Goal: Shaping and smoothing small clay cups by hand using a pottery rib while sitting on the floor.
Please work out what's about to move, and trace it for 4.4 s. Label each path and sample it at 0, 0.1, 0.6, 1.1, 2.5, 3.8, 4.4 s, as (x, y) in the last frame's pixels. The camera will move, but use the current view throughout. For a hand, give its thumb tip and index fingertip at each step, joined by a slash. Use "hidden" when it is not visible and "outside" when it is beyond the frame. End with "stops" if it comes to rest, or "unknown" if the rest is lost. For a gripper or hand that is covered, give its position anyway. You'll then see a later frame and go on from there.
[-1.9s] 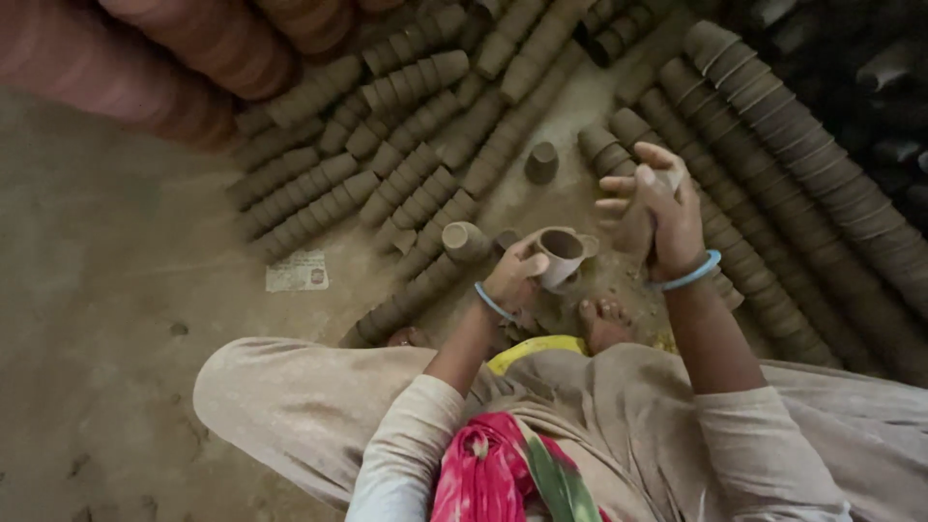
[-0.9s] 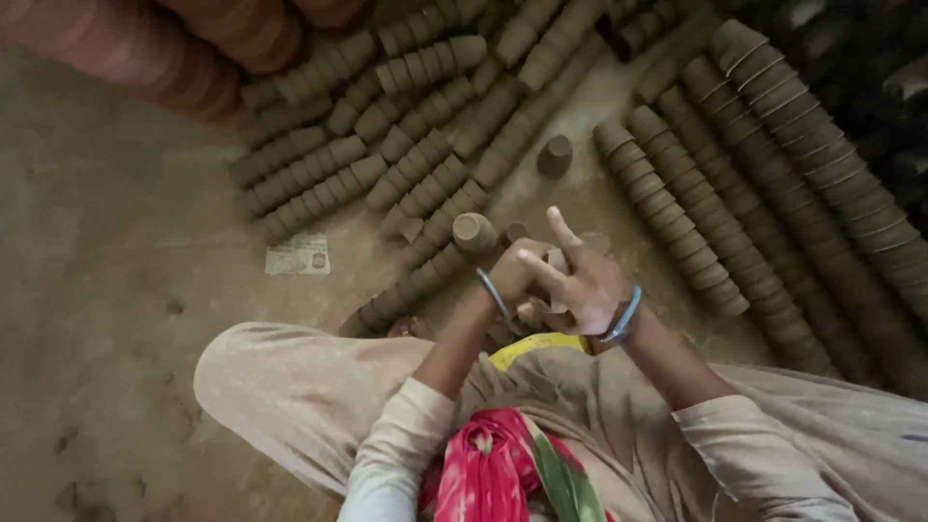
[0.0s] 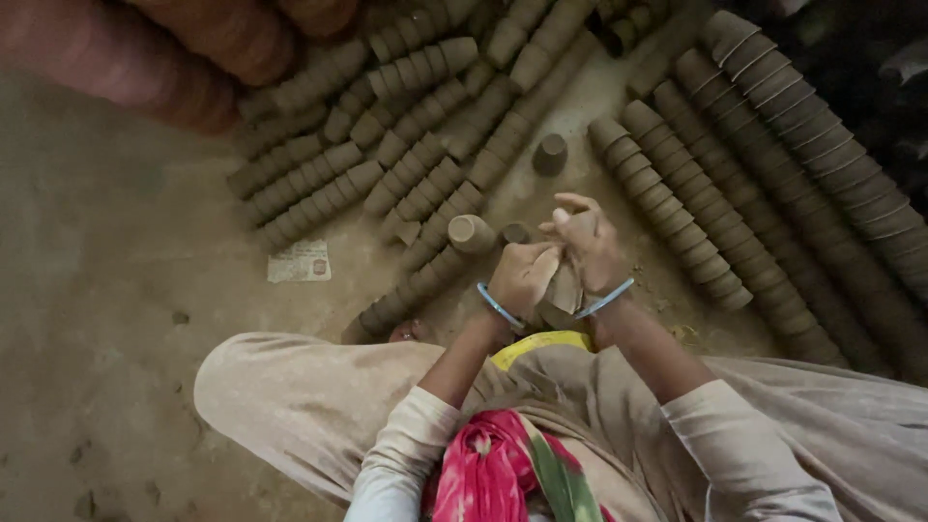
flat pottery rib: (568, 278) (574, 266) (616, 250) (644, 230) (559, 291) hidden (598, 266)
small clay cup: (558, 284) (567, 283) (567, 219) hidden (517, 235) (517, 235) hidden
small clay cup: hidden hidden (568, 273) (568, 273) (549, 275) (551, 273) (561, 266)
left hand: (555, 250)/(560, 261) (556, 253)/(556, 267) (557, 208)/(554, 197) (522, 234)/(523, 226) (557, 264)/(564, 253) (565, 282)/(560, 275) (534, 230)/(562, 239)
right hand: (559, 215)/(557, 198) (577, 208)/(562, 199) (634, 175)/(629, 182) (676, 163)/(647, 160) (527, 304)/(535, 239) (530, 263)/(542, 212) (591, 205)/(581, 211)

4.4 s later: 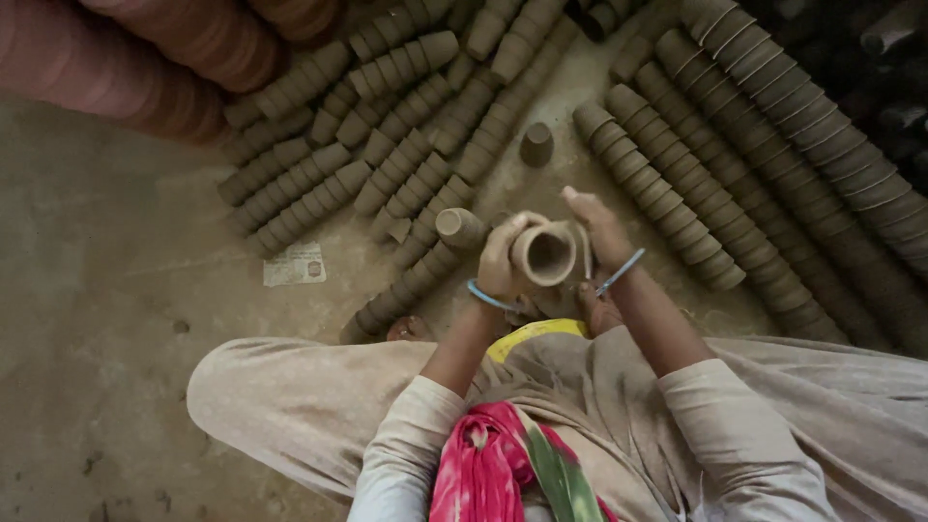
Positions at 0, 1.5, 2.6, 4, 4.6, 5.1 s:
flat pottery rib: (584, 252) (611, 238) (614, 236) (566, 268) (574, 264) (603, 243)
small clay cup: (545, 254) (498, 221) (498, 221) (498, 221) hidden hidden
small clay cup: hidden (555, 256) (539, 237) (555, 268) (534, 246) (518, 236)
left hand: (517, 219)/(545, 226) (551, 279)/(540, 236) (552, 250)/(537, 220) (551, 248)/(552, 251) (508, 216)/(525, 218) (512, 220)/(503, 202)
right hand: (574, 191)/(565, 198) (608, 174)/(602, 165) (612, 175)/(609, 167) (549, 213)/(553, 189) (564, 206)/(549, 212) (610, 179)/(602, 178)

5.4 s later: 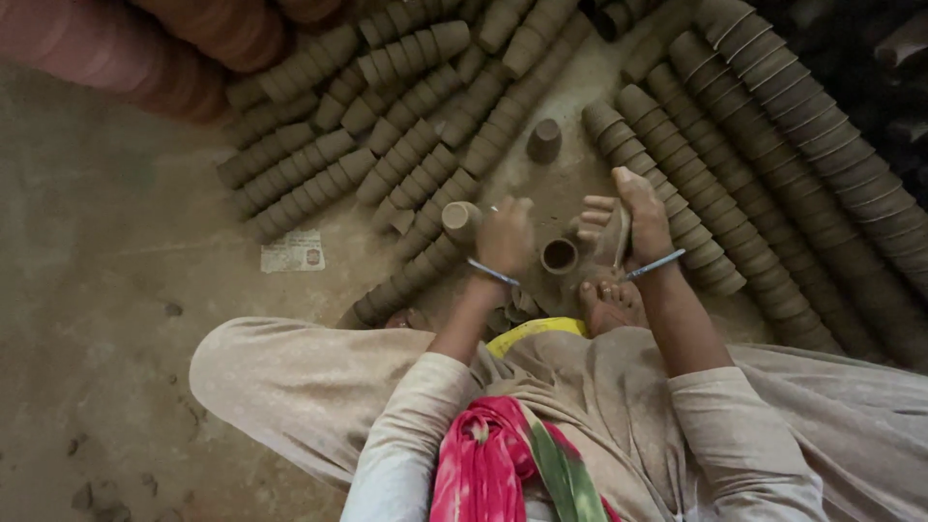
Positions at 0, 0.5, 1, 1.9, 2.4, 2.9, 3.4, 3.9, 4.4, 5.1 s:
flat pottery rib: (612, 241) (609, 239) (586, 226) (569, 235) (556, 242) (559, 254) (549, 265) (565, 285) (555, 274) (537, 251)
small clay cup: (558, 255) (552, 254) (561, 241) (504, 230) (520, 231) (531, 251) (541, 259) (532, 252) (529, 255) (525, 238)
left hand: (524, 218)/(528, 207) (557, 271)/(543, 236) (548, 231)/(554, 221) (488, 204)/(503, 207) (507, 208)/(522, 212) (540, 229)/(532, 238) (558, 251)/(554, 248) (515, 215)/(536, 231) (531, 220)/(534, 212) (539, 251)/(540, 227)
right hand: (625, 176)/(616, 168) (618, 177)/(610, 172) (561, 238)/(582, 201) (544, 283)/(538, 255) (520, 267)/(534, 197) (544, 223)/(540, 208) (520, 265)/(526, 210) (559, 223)/(544, 221) (518, 295)/(492, 239) (515, 263)/(516, 189)

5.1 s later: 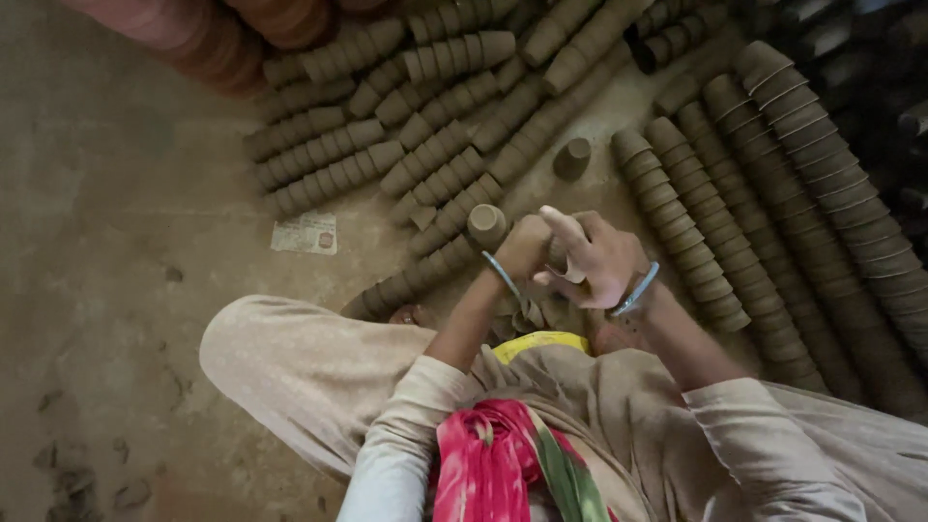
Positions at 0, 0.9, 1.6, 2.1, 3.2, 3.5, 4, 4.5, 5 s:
flat pottery rib: (570, 264) hidden hidden (598, 240) (577, 271) hidden hidden hidden (569, 307)
small clay cup: (561, 249) (575, 218) (534, 209) hidden (549, 218) stops
small clay cup: hidden hidden (567, 288) (571, 224) (563, 261) (569, 267) (565, 264) (576, 260) (582, 277)
left hand: (567, 265)/(570, 242) (568, 203)/(556, 188) (542, 227)/(542, 202) (556, 204)/(561, 200) (557, 242)/(562, 244) (560, 245)/(563, 256) (541, 229)/(563, 239) (580, 274)/(579, 270) (565, 242)/(576, 251)
right hand: (546, 273)/(559, 200) (614, 221)/(603, 215) (551, 302)/(571, 271) (601, 259)/(587, 256) (557, 264)/(577, 205) (546, 267)/(566, 215) (591, 244)/(580, 238) (561, 251)/(581, 199) (620, 229)/(564, 227)

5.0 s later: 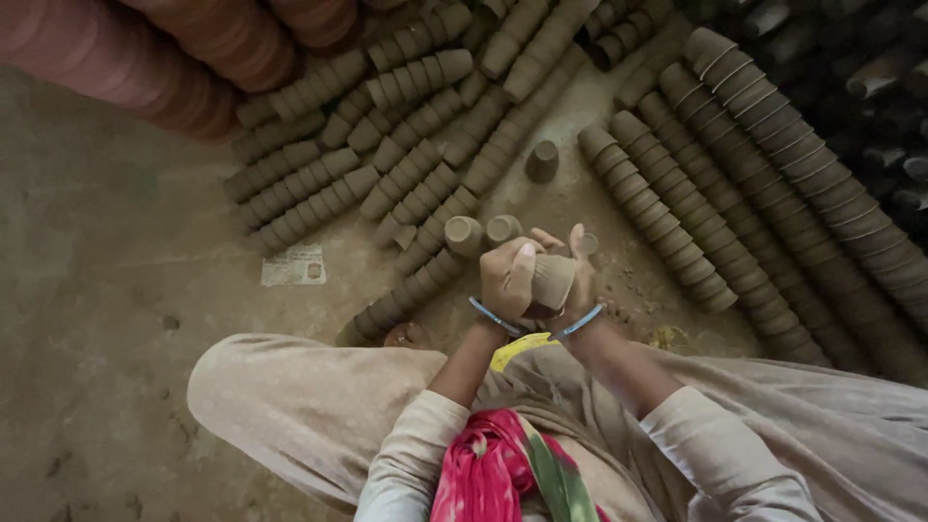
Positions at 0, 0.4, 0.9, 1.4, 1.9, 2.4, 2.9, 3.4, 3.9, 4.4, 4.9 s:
flat pottery rib: (545, 309) (533, 308) (566, 278) (562, 284) (557, 288) (588, 265) (593, 274) (634, 258) (544, 287) (524, 252) (525, 264)
small clay cup: (548, 280) (514, 257) (525, 271) (505, 240) (537, 270) (580, 229) (565, 227) (562, 226) (515, 232) (498, 211) (504, 222)
left hand: (527, 247)/(540, 255) (481, 227)/(509, 237) (511, 238)/(524, 250) (478, 217)/(489, 222) (532, 237)/(536, 249) (555, 239)/(548, 194) (564, 245)/(567, 254) (554, 222)/(573, 212) (502, 237)/(513, 229) (501, 209)/(515, 215) (484, 190)/(500, 207)
right hand: (583, 227)/(531, 231) (535, 257)/(523, 240) (546, 252)/(560, 197) (530, 269)/(541, 211) (553, 246)/(549, 216) (603, 204)/(563, 212) (602, 210)/(563, 215) (607, 237)/(646, 182) (560, 213)/(525, 211) (527, 225)/(520, 203) (503, 244)/(523, 196)

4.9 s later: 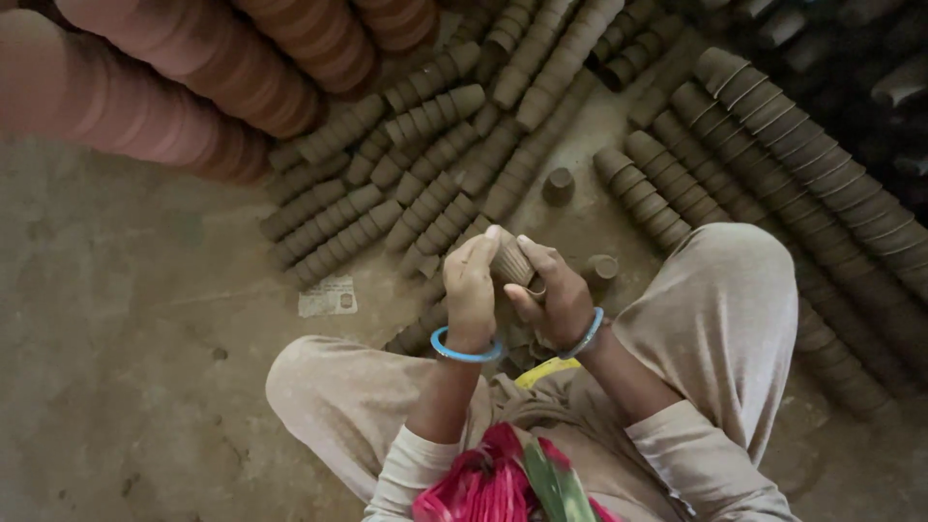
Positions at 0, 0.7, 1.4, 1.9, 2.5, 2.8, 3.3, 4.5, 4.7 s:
small clay cup: (512, 261) (520, 282) (489, 237) (517, 264) (528, 257) (521, 253) hidden hidden hidden
stack of nested clay cups: (522, 268) (522, 268) (522, 268) (523, 269) (525, 271) (527, 272) (519, 270) (527, 301) (529, 302)
small dark clay cup: (558, 186) (558, 186) (558, 186) (558, 186) (558, 186) (558, 186) (558, 186) (535, 222) (535, 225)
left hand: (491, 232)/(507, 247) (515, 253)/(519, 268) (495, 237)/(481, 231) (528, 242)/(507, 218) (534, 270)/(523, 241) (531, 272)/(521, 252) (539, 308)/(523, 278) (559, 353)/(498, 306) (556, 350)/(502, 313)
right hand: (512, 282)/(528, 236) (539, 251)/(519, 257) (544, 324)/(555, 292) (544, 265)/(519, 240) (542, 247)/(537, 265) (536, 240)/(544, 249) (536, 223)/(559, 218) (517, 230)/(541, 209) (519, 234)/(544, 209)

